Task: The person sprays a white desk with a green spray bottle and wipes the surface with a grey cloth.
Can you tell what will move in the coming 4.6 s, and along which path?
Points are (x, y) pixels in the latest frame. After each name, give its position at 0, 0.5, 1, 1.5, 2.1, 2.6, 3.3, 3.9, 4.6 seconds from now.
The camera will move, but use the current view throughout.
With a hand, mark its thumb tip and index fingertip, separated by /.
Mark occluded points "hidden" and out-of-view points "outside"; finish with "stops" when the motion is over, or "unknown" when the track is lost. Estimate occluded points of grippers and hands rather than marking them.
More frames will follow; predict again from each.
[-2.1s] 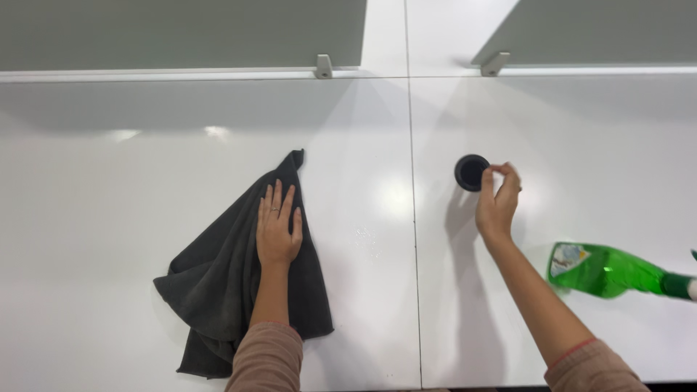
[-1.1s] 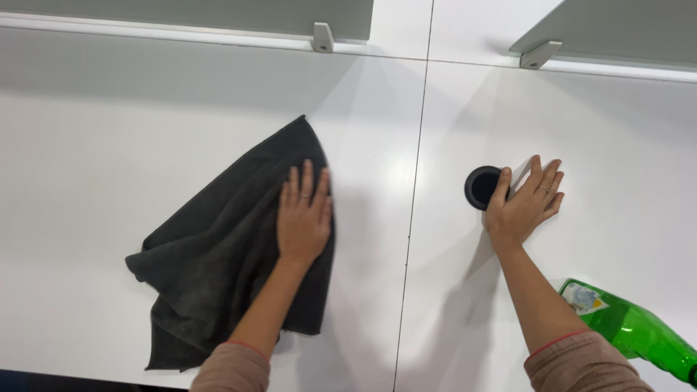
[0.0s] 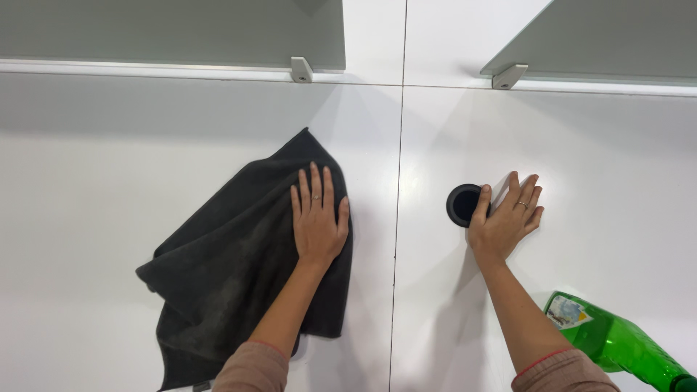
dark grey cloth: (251, 261) (270, 208) (293, 248) (287, 230) (293, 200) (301, 200) (281, 197) (291, 193) (300, 234)
left hand: (345, 200)/(323, 170) (361, 144)/(343, 113) (390, 247)/(368, 213) (390, 156)/(391, 127) (393, 102)/(388, 70) (401, 108)/(402, 76) (323, 111)/(320, 80) (389, 94)/(385, 61) (399, 218)/(397, 187)
right hand: (486, 189)/(514, 176) (484, 187)/(513, 174) (485, 181)/(514, 167) (486, 178)/(515, 163) stops

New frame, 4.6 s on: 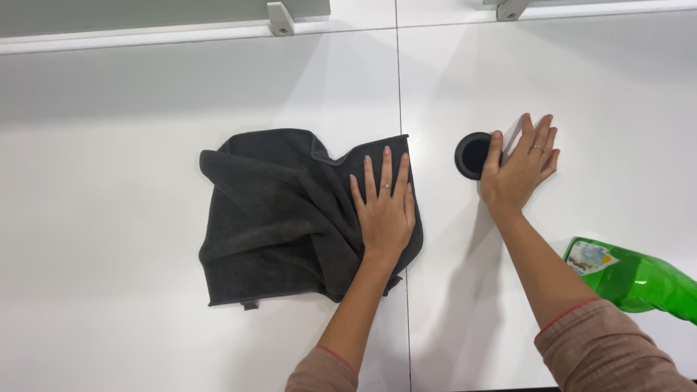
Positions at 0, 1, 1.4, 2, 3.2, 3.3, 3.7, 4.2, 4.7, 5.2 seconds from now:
dark grey cloth: (305, 216) (340, 169) (336, 161) (317, 161) (331, 193) (328, 199) (317, 253) (311, 261) (310, 244) (302, 238)
left hand: (409, 189)/(405, 156) (452, 62)/(451, 22) (425, 50)/(419, 9) (354, 53)/(347, 15) (445, 136)/(439, 103) (438, 160)/(431, 128) (424, 259)/(418, 229) (412, 235)/(402, 205) (404, 196)/(394, 168) (406, 241)/(395, 212)
right hand: (497, 135)/(526, 117) (495, 137)/(520, 112) (499, 129)/(524, 104) (502, 133)/(528, 109) (489, 150)/(514, 124) (485, 152)/(512, 125) (457, 192)/(479, 163) (438, 266)/(454, 237) (433, 259)/(447, 232) (440, 229)/(443, 201)

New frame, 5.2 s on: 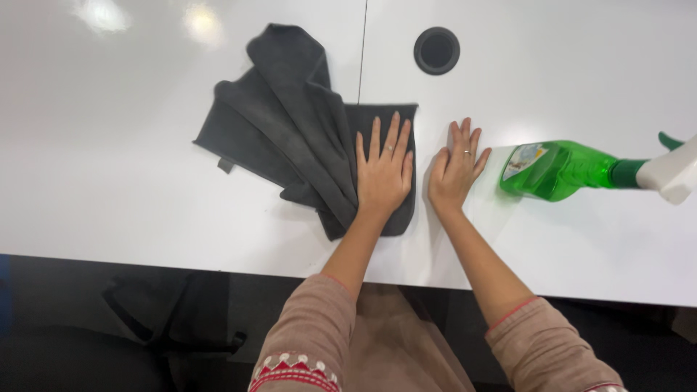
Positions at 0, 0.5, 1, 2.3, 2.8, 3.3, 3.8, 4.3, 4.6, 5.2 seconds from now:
dark grey cloth: (305, 133) (308, 140) (244, 131) (315, 190) (330, 163) (333, 136) (327, 141) (329, 190) (327, 193) (338, 183)
left hand: (409, 155)/(406, 122) (403, 165)/(404, 131) (292, 153)/(288, 120) (423, 188)/(425, 157) (434, 119)/(434, 87) (429, 61)/(429, 25) (426, 115)/(423, 84) (432, 210)/(429, 182) (433, 206)/(435, 176) (441, 160)/(444, 129)
right hand: (445, 152)/(455, 124) (442, 168)/(457, 146) (446, 170)/(462, 150) (460, 159)/(468, 135) (461, 159)/(469, 137) (458, 156)/(466, 132) (459, 152)/(467, 128) (483, 167)/(473, 156) (521, 183)/(508, 177) (517, 186)/(504, 181)

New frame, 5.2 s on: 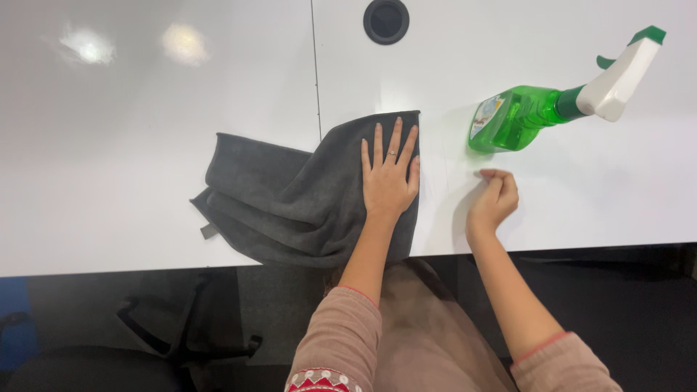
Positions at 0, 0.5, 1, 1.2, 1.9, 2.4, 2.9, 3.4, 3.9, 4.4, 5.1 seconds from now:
dark grey cloth: (310, 194) (314, 215) (317, 229) (316, 230) (310, 229) (314, 207) (307, 179) (299, 159) (300, 140) (298, 115) (300, 38)
green spray bottle: (548, 109) (548, 109) (547, 194) (543, 208) (599, 7) stops
left hand: (415, 160)/(415, 127) (415, 159)/(414, 125) (411, 148)/(407, 114) (411, 149)/(406, 115) (414, 154)/(409, 121) (416, 130)/(412, 97) (410, 156)/(405, 126) (400, 181)/(395, 151) (401, 162)/(398, 131) (381, 75)/(372, 40) outside
right hand: (497, 179)/(484, 175) (549, 152)/(571, 139) (513, 189)/(519, 160) (501, 222)/(514, 173) (520, 189)/(594, 167) (466, 184)/(480, 150) (462, 143)/(475, 109) (456, 97)/(466, 63) (455, 89)/(466, 55) (460, 78)/(471, 44) (467, 30)/(467, 11)

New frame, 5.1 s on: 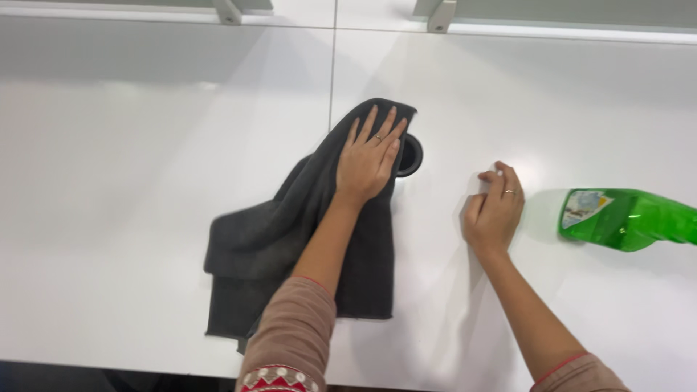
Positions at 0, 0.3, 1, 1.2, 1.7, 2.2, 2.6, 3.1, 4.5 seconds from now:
dark grey cloth: (305, 234) (313, 207) (318, 172) (318, 168) (318, 169) (327, 188) (346, 230) stops
left hand: (394, 142)/(404, 121) (409, 118)/(422, 123) (421, 70)/(423, 35) (421, 62)/(422, 27) (388, 64)/(384, 30) (407, 132)/(390, 111) (437, 277)/(432, 246) (457, 322)/(450, 288) (583, 381)/(604, 382)
right hand: (483, 198)/(483, 179) (483, 192)/(482, 173) (481, 188)/(479, 169) (481, 188)/(479, 169) (484, 191)/(482, 173) (487, 190)/(488, 172) (511, 207)/(515, 187) (577, 305)/(580, 293) outside

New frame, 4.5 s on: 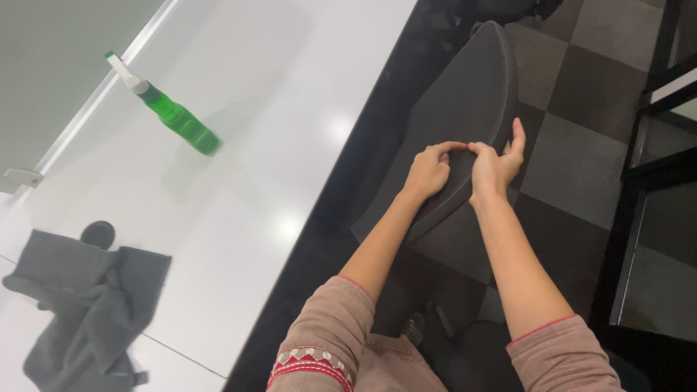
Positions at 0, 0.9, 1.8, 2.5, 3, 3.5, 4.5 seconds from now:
green spray bottle: (169, 111) (169, 111) (169, 111) (169, 111) (169, 111) (292, 24) (323, 29)
black office chair: (446, 136) (528, 107) (515, 189) (515, 189) hidden hidden hidden
left hand: (445, 155)/(462, 142) (599, 114)/(617, 95) (317, 155)/(305, 141) (210, 192)/(196, 181) (260, 171)/(224, 162) (263, 162)/(227, 163) (243, 121)/(216, 116)
right hand: (474, 148)/(518, 118) (626, 104)/(674, 69) (498, 155)/(501, 129) (310, 137)/(318, 85) (292, 54)/outside (286, 32)/outside (305, 30)/(297, 1)

